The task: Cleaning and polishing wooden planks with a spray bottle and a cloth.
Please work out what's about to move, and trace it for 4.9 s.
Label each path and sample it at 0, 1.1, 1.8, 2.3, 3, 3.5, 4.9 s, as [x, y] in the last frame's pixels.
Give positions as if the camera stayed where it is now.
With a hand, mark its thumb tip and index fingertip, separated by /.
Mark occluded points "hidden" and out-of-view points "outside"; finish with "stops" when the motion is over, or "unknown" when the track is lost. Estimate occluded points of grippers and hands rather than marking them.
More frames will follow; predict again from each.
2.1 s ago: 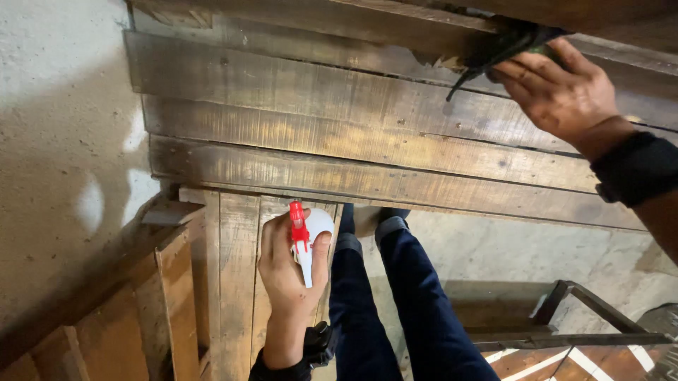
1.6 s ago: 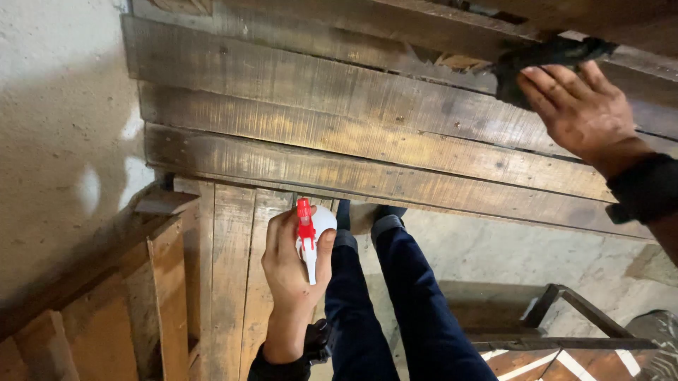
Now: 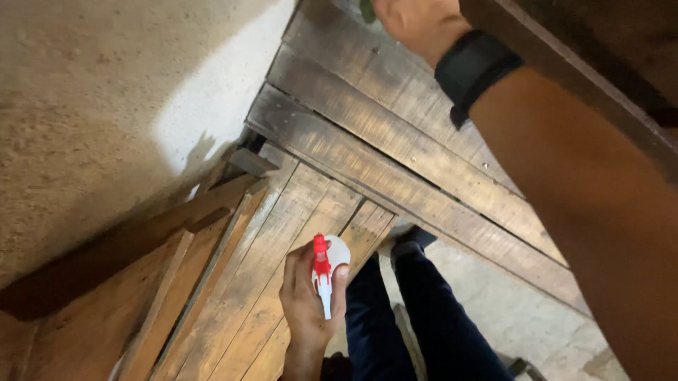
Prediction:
white spray bottle with red nozzle: [326, 265] [437, 311] [589, 273] [600, 280] [483, 297] [445, 289] [597, 331]
green cloth with black trim: [368, 11] [641, 204] [603, 308] [537, 310] [673, 211] [499, 210] [531, 311]
left hand: [346, 262]/[323, 239] [453, 312]/[435, 286] [598, 276]/[595, 251] [612, 284]/[598, 264] [494, 297]/[472, 274] [464, 295]/[448, 260] [593, 339]/[600, 318]
right hand: [388, 18]/[389, 5] [635, 228]/[627, 209] [602, 315]/[604, 311] [549, 318]/[548, 306] [665, 234]/outside [515, 228]/[514, 208] [537, 321]/[529, 310]

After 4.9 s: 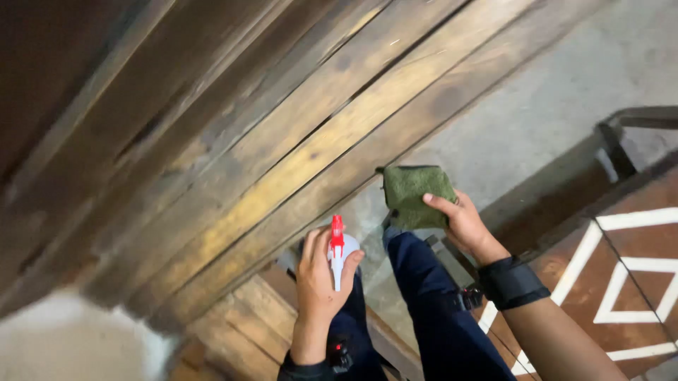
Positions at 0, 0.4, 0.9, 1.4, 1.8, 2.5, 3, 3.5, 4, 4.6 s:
white spray bottle with red nozzle: [340, 250] [540, 159] outside outside outside outside outside outside outside outside
green cloth with black trim: [417, 196] [562, 164] [668, 119] outside outside outside outside outside outside outside
left hand: [361, 250]/[339, 224] [563, 164]/[542, 131] outside outside outside outside outside outside outside outside
right hand: [431, 198]/[422, 191] [574, 167]/[562, 158] outside/[670, 114] outside outside outside outside outside outside outside

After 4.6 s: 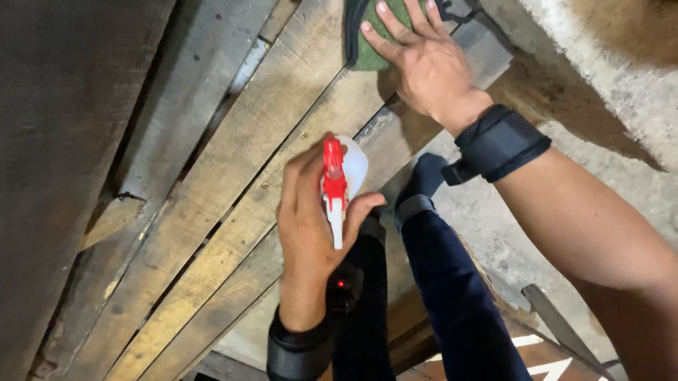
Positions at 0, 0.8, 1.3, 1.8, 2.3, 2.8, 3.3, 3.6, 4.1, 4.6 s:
white spray bottle with red nozzle: [340, 180] [344, 170] [313, 191] [274, 220] [287, 226] [337, 242] [363, 240] [329, 232] [311, 251] [343, 250]
green cloth with black trim: [387, 30] [414, 116] [422, 55] [394, 84] [370, 110] [450, 70] [445, 138] [441, 147] stops
left hand: [387, 196]/[333, 147] [398, 188]/[339, 129] [357, 203]/[304, 162] [293, 210]/[267, 182] [300, 217]/[279, 185] [348, 235]/[332, 204] [368, 247]/[355, 208] [347, 221]/[324, 213] [321, 231]/[302, 232] [361, 243]/[332, 217]
right hand: [405, 71]/[365, 29] [427, 151]/[398, 126] [432, 89]/[411, 33] [370, 28]/[372, 29] [387, 147]/[345, 125] [465, 90]/[445, 64] [460, 183]/[431, 148] [456, 191]/[423, 162] [453, 186]/[423, 164] [453, 183]/[421, 160]

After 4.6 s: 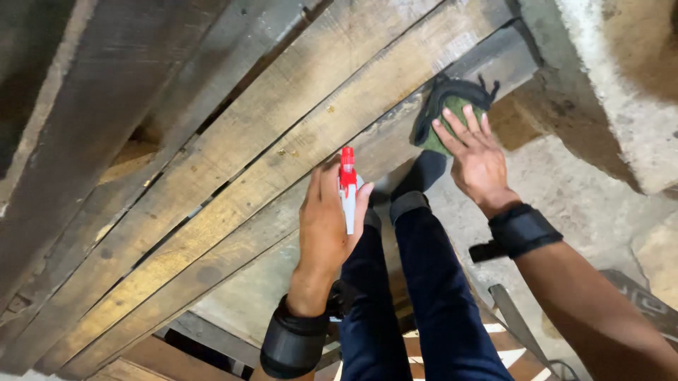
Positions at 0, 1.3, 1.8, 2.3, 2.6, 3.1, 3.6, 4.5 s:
white spray bottle with red nozzle: [350, 190] [270, 216] [269, 224] [269, 221] [264, 216] [266, 220] [263, 222] [248, 217]
green cloth with black trim: [452, 112] [332, 180] [424, 80] [479, 18] [375, 23] [282, 140] [303, 82] outside
left hand: [369, 185]/[344, 155] [287, 218]/[262, 181] [286, 225]/[262, 190] [286, 224]/[261, 189] [284, 217]/[258, 185] [284, 220]/[257, 188] [283, 220]/[255, 189] [267, 216]/[239, 187]
right hand: [461, 154]/[435, 125] [340, 227]/[322, 209] [421, 126]/[412, 84] [464, 47]/outside [361, 69]/[365, 5] [294, 181]/[265, 153] [329, 124]/[294, 88] [442, 25]/outside

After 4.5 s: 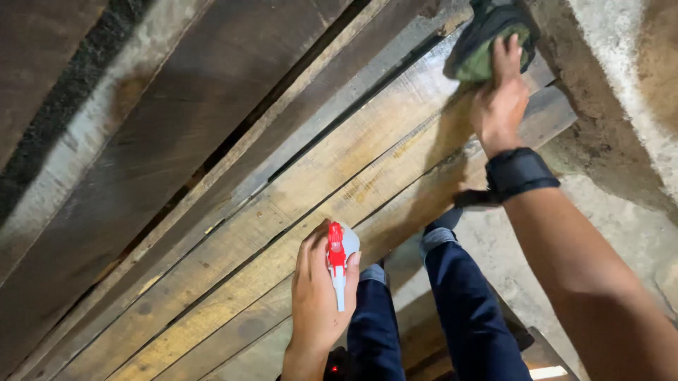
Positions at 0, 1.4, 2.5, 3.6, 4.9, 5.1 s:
white spray bottle with red nozzle: [339, 256] [348, 253] [455, 251] [454, 273] [372, 291] [365, 295]
green cloth with black trim: [490, 48] [336, 126] [574, 121] [478, 157] [397, 78] [322, 173]
left hand: [355, 255]/[332, 227] [362, 254]/[341, 228] [480, 252]/[452, 234] [475, 278]/[453, 248] [390, 291]/[366, 259] [384, 296]/[361, 265]
right hand: [487, 87]/[489, 42] [356, 157]/[330, 133] [577, 165]/[564, 130] [472, 199]/[462, 167] [396, 125]/[386, 76] [347, 179]/[324, 157]

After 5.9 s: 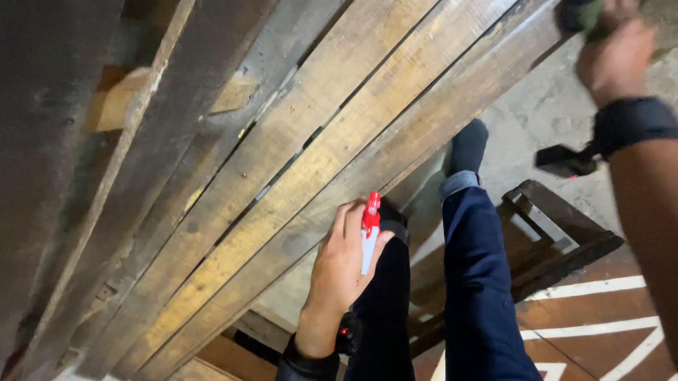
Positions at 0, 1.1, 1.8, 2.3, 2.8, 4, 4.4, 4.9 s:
white spray bottle with red nozzle: [370, 231] [380, 233] [346, 246] [271, 275] [281, 284] [265, 291] [225, 318] [245, 319]
green cloth with black trim: [581, 15] [591, 76] [435, 98] [319, 186] [439, 24] [273, 186] [308, 225] [367, 97]
left hand: [389, 236]/[366, 202] [402, 233]/[377, 214] [363, 247]/[341, 224] [291, 271]/[266, 246] [298, 282]/[274, 263] [283, 287]/[257, 267] [237, 313]/[223, 304] [256, 314]/[245, 305]
right hand: [603, 31]/[596, 16] [605, 82]/[608, 64] [427, 144]/[415, 106] [347, 204]/[321, 193] [457, 70]/[429, 47] [304, 210]/[269, 198] [342, 240]/[312, 227] [383, 103]/[378, 77]

